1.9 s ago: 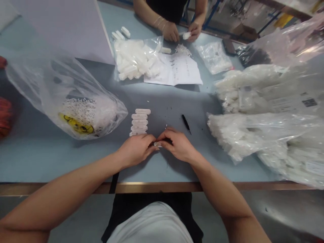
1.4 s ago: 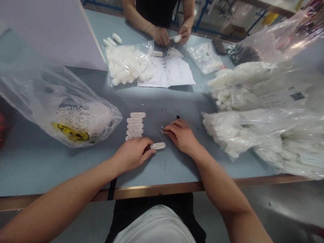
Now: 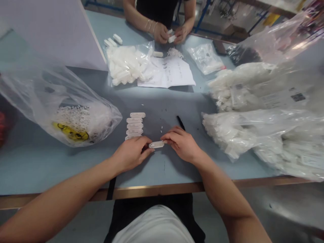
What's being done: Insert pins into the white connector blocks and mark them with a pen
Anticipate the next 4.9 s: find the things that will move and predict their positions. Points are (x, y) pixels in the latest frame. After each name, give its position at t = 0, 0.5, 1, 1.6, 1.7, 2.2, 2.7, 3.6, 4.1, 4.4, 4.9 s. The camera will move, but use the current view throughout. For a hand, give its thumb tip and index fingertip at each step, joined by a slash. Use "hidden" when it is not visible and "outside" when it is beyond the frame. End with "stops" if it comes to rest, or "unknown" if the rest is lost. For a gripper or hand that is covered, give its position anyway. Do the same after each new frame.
right hand: (165, 139)/(162, 140) (164, 144)/(158, 146) (163, 147)/(159, 148) (161, 144)/(159, 146) (160, 145)/(159, 145) (162, 140)/(160, 141) (165, 149)/(158, 146) (166, 136)/(163, 138) (163, 142)/(159, 144) (164, 142)/(157, 144) (165, 148)/(158, 146)

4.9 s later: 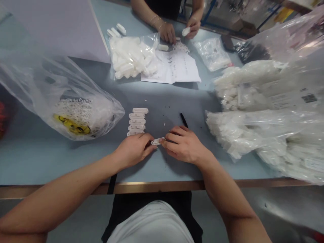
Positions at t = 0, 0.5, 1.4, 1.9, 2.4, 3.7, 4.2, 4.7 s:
right hand: (167, 145)/(161, 143) (166, 125)/(166, 126) (166, 138)/(163, 141) (165, 138)/(162, 141) (166, 146)/(161, 142) (170, 130)/(168, 129) (165, 140)/(162, 142) (164, 142)/(163, 142)

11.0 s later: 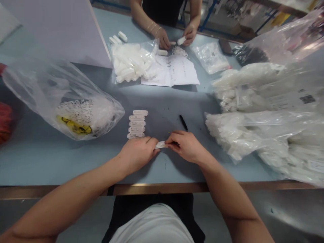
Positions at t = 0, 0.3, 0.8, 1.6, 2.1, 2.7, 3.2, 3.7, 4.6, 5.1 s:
left hand: (159, 150)/(155, 147) (160, 150)/(157, 148) (162, 142)/(159, 146) (166, 147)/(168, 157) (156, 147)/(154, 136) (155, 148)/(152, 144) (155, 148)/(151, 144) (155, 148)/(151, 144) (156, 148)/(151, 144) (156, 147)/(151, 141)
right hand: (168, 145)/(167, 146) (167, 145)/(168, 145) (173, 135)/(173, 135) (169, 147)/(165, 149) (165, 141)/(163, 142) (165, 141)/(163, 143) (165, 142)/(163, 140) (168, 144)/(164, 142) (169, 146)/(163, 143) (167, 147)/(160, 142)

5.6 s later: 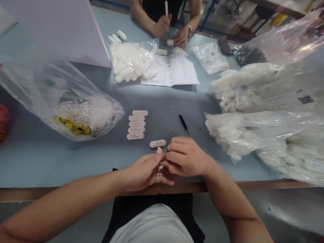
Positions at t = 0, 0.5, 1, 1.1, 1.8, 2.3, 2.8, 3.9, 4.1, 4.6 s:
handful of small white pins: (160, 169) (159, 166) hidden hidden hidden hidden hidden (149, 144) (149, 145) hidden
left hand: (163, 148)/(175, 167) (161, 144)/(173, 159) (167, 155)/(165, 167) (166, 156)/(163, 168) (155, 148)/(152, 140) (155, 149)/(151, 143) (155, 148)/(150, 143) (147, 130)/(158, 133) (147, 131)/(160, 133) (150, 134)/(156, 135)
right hand: (166, 160)/(170, 162) (163, 164)/(162, 164) (171, 143)/(167, 144) (170, 143)/(166, 143) (168, 142)/(162, 143) (170, 142)/(162, 141) (170, 144)/(163, 141) (159, 156)/(154, 150) (158, 159)/(153, 157) (171, 143)/(167, 143)

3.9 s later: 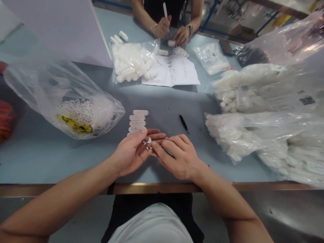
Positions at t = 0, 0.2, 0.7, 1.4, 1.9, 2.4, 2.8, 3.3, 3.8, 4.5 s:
left hand: (147, 130)/(158, 132) (147, 130)/(160, 132) (150, 132)/(156, 135) (154, 148)/(148, 143) (155, 148)/(149, 144) (155, 148)/(149, 144) (155, 148)/(148, 144) (148, 128)/(152, 134) (145, 128)/(156, 131) (152, 132)/(159, 134)
right hand: (159, 154)/(154, 149) (158, 157)/(153, 156) (171, 142)/(166, 143) (169, 143)/(166, 144) (168, 145)/(165, 144) (168, 144)/(163, 142) (169, 148)/(162, 145) (173, 141)/(165, 136) (159, 152)/(151, 145) (163, 145)/(162, 146)

